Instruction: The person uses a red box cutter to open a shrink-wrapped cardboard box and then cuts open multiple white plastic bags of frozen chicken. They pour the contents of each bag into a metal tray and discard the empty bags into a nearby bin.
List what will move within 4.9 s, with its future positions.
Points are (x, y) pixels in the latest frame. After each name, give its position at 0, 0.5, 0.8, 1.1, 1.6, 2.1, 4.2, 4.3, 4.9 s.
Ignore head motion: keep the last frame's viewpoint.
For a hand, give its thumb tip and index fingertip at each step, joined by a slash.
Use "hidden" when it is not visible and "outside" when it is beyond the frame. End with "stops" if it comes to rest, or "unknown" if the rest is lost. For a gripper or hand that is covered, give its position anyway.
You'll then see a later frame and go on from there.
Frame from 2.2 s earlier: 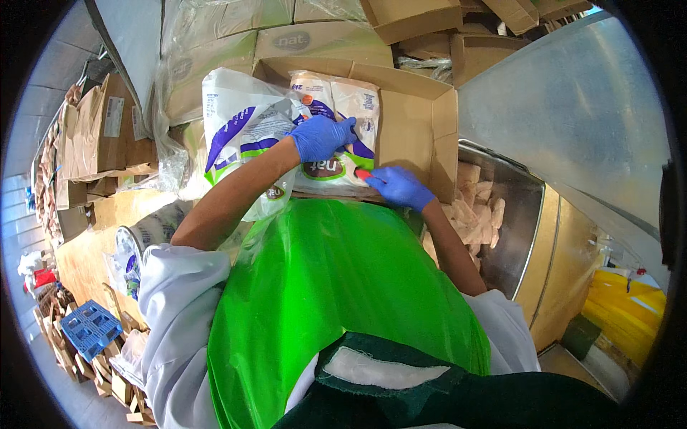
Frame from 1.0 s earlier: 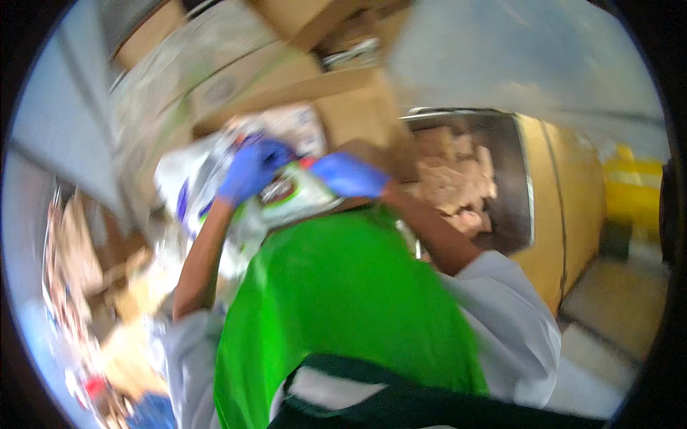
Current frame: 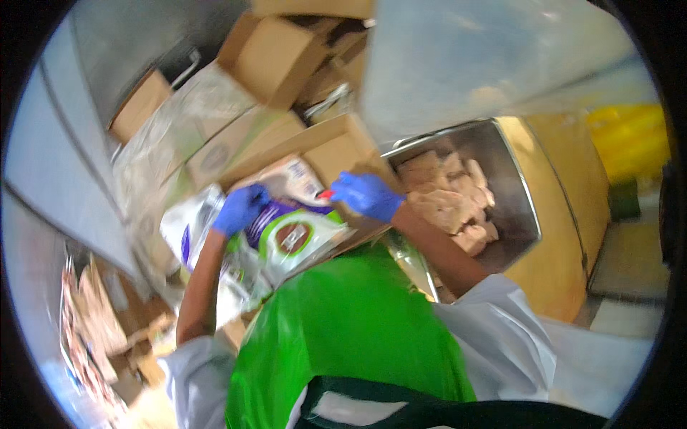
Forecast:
red box cutter: (325, 195) (300, 220) (293, 216) (285, 211) (274, 169) (299, 230) (320, 230) (318, 230) (312, 235)
empty white printed plastic bag: (206, 249) (212, 257) (213, 260) (212, 264) (215, 266) (218, 266) (234, 265) stops
white, purple and green chicken bag: (292, 220) (290, 220) (286, 219) (286, 219) (284, 212) (290, 207) (305, 210) stops
left hand: (261, 203)/(262, 202) (277, 205)/(275, 205) (283, 210)/(281, 211) (275, 221)/(274, 222) (285, 218)/(280, 221) (283, 208)/(283, 203) (283, 197)/(288, 209) (284, 197)/(289, 208) (278, 185)/(286, 198)
right hand: (340, 206)/(337, 197) (308, 206)/(303, 204) (300, 202)/(294, 201) (289, 199)/(288, 197) (285, 177)/(285, 168) (293, 226)/(296, 224) (312, 227)/(320, 227) (312, 228)/(321, 227) (317, 250)/(321, 241)

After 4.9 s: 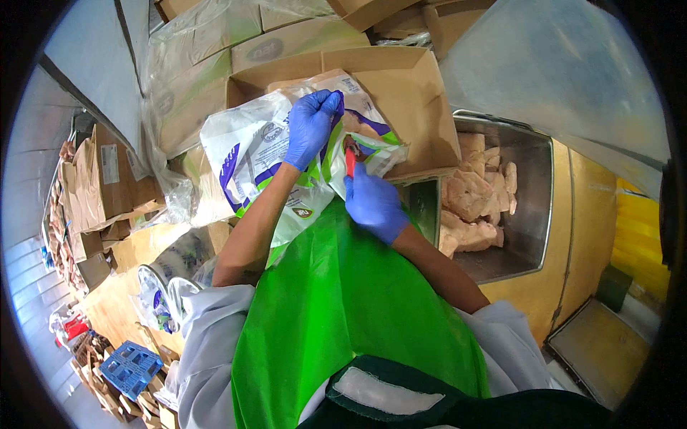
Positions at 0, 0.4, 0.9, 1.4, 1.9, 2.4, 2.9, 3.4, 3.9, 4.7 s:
red box cutter: (351, 163) (348, 148) (342, 190) (422, 133) (374, 153) (441, 156) (590, 390) (580, 334) (568, 319) (550, 269)
empty white printed plastic bag: (252, 161) (253, 162) (243, 159) (244, 167) (228, 180) (224, 174) (441, 173) (497, 211) (501, 223) (466, 179)
white, purple and green chicken bag: (356, 131) (357, 130) (343, 131) (350, 135) (335, 135) (349, 155) (514, 334) (540, 309) (525, 302) (511, 252)
left hand: (337, 96)/(339, 113) (341, 96)/(343, 112) (304, 77)/(312, 91) (303, 102)/(311, 117) (295, 125)/(301, 138) (275, 108)/(287, 116) (431, 334)/(451, 294) (479, 296)/(489, 275) (480, 298)/(488, 276) (472, 234)/(464, 220)
right hand: (351, 181)/(358, 173) (344, 160)/(356, 155) (347, 207)/(356, 198) (410, 138)/(408, 128) (378, 158)/(379, 150) (442, 163)/(436, 156) (594, 389)/(602, 378) (587, 336)/(581, 332) (577, 297)/(572, 295) (553, 266)/(548, 264)

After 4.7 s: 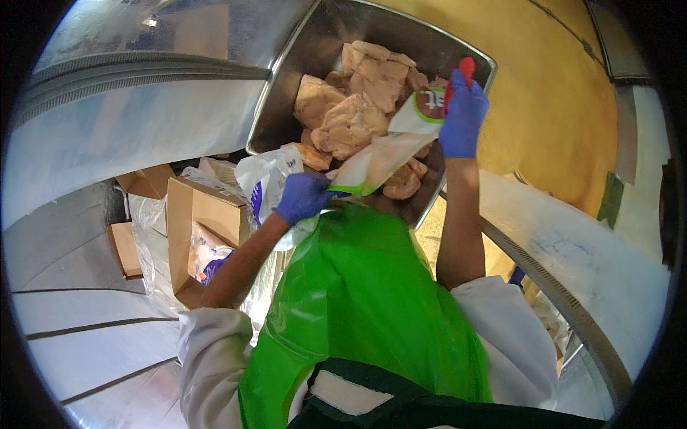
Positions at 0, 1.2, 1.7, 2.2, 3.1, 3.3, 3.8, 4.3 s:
red box cutter: (459, 82) (383, 112) (369, 156) (394, 197) (606, 162) (573, 103) (314, 127) (215, 259)
empty white printed plastic bag: (268, 188) (282, 204) (285, 222) (285, 223) (313, 199) (250, 198) (179, 391) (340, 396)
white, purple and green chicken bag: (389, 148) (358, 190) (350, 199) (363, 192) (324, 158) (221, 187) (177, 345) (315, 385)
left hand: (339, 192)/(327, 189) (331, 183)/(333, 191) (325, 183)/(332, 195) (344, 198)/(339, 208) (300, 105)/(312, 114) (169, 144)/(177, 149) (190, 414)/(200, 423) (338, 376)/(331, 378)
right hand: (457, 74)/(449, 82) (372, 120)/(382, 124) (361, 164)/(368, 171) (391, 198)/(393, 203) (571, 157)/(624, 125) (564, 87)/(561, 54) (297, 128)/(309, 125) (208, 263)/(214, 255)

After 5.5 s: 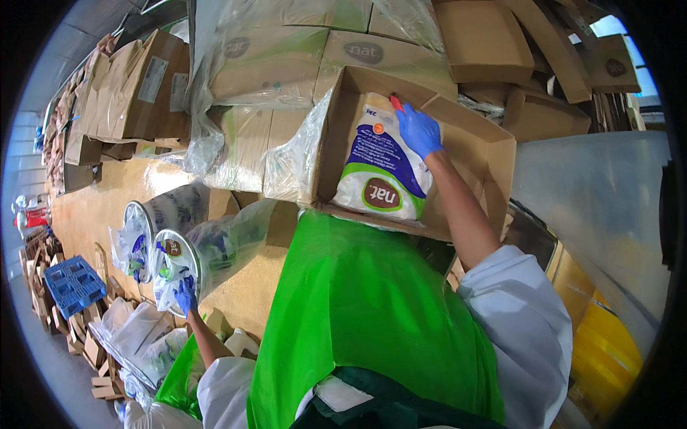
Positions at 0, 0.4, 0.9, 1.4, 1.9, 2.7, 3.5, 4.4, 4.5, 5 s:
red box cutter: (397, 105) (409, 127) (385, 130) (382, 132) (396, 144) (436, 225) (463, 214) (452, 218) (448, 210) (482, 182)
white, purple and green chicken bag: (384, 161) (382, 161) (385, 162) (382, 163) (396, 167) (405, 165) (403, 168) (421, 175) (423, 174) (418, 165)
left hand: (189, 279)/(188, 275) (211, 262)/(204, 254) (344, 151)/(347, 138) (343, 154)/(344, 138) (361, 170)/(352, 137) (412, 204)/(429, 190) (415, 203)/(422, 195) (429, 183)/(427, 181) (427, 180)/(427, 180) (422, 195)/(414, 192)
right hand: (401, 114)/(408, 114) (405, 132)/(405, 138) (387, 128)/(389, 132) (388, 149)/(389, 143) (406, 161)/(409, 151) (432, 228)/(430, 230) (458, 218)/(456, 216) (454, 232)/(450, 225) (452, 232)/(448, 224) (489, 196)/(488, 182)

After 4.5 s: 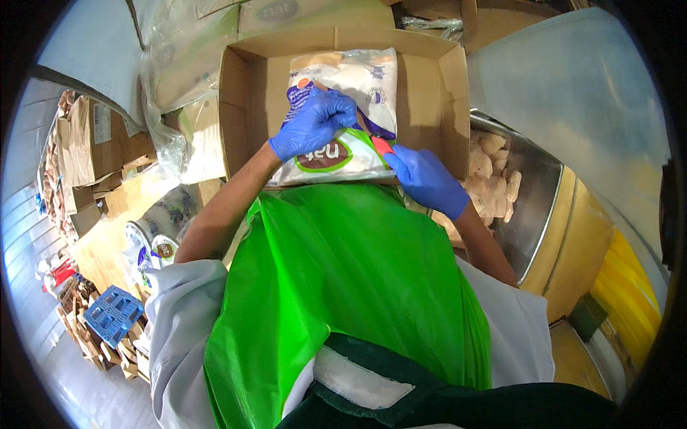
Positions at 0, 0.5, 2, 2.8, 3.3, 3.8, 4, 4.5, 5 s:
red box cutter: (383, 148) (416, 105) (394, 57) (389, 68) (329, 155) (341, 213) (380, 202) (368, 103) (496, 175)
white, purple and green chicken bag: (341, 116) (324, 109) (326, 108) (321, 108) (321, 108) (333, 114) (332, 121) (325, 120) (365, 142)
left hand: (345, 122)/(344, 121) (335, 141)/(322, 142) (344, 136)/(337, 134) (314, 109)/(318, 111) (328, 91)/(325, 93) (310, 25)/(316, 38) (286, 40)/(289, 43) (275, 62)/(278, 78) (204, 17)/(223, 26)
right hand: (392, 173)/(389, 164) (430, 120)/(424, 103) (413, 51)/(409, 43) (398, 73)/(412, 74) (322, 160)/(321, 167) (335, 216)/(345, 228) (381, 201)/(379, 214) (354, 121)/(356, 111) (483, 158)/(472, 159)

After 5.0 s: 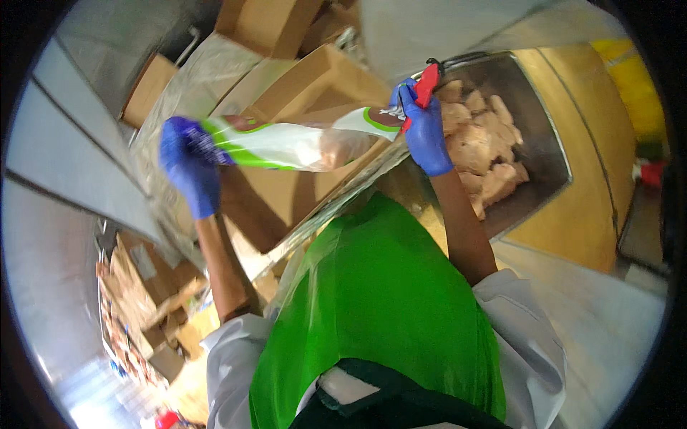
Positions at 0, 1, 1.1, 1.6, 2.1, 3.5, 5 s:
red box cutter: (422, 91) (563, 196) (550, 195) (610, 205) (596, 159) (313, 201) hidden
white, purple and green chicken bag: (306, 139) (531, 181) (527, 177) (554, 160) (556, 118) (286, 347) (258, 366)
open shallow cardboard box: (301, 145) (301, 145) (301, 145) (301, 145) (301, 145) (290, 154) outside
clear plastic shrink wrap: (338, 198) (338, 198) (338, 198) (338, 198) (338, 198) (338, 198) (287, 185)
left hand: (173, 128)/(186, 129) (507, 169)/(493, 164) (508, 163)/(493, 158) (514, 134)/(506, 128) (535, 105)/(526, 73) (298, 347)/(297, 346) (288, 215)/(282, 216)
right hand: (402, 89)/(397, 97) (560, 189)/(556, 189) (546, 183)/(542, 180) (601, 190)/(598, 189) (590, 147)/(577, 141) (312, 208)/(310, 193) (447, 45)/(468, 12)

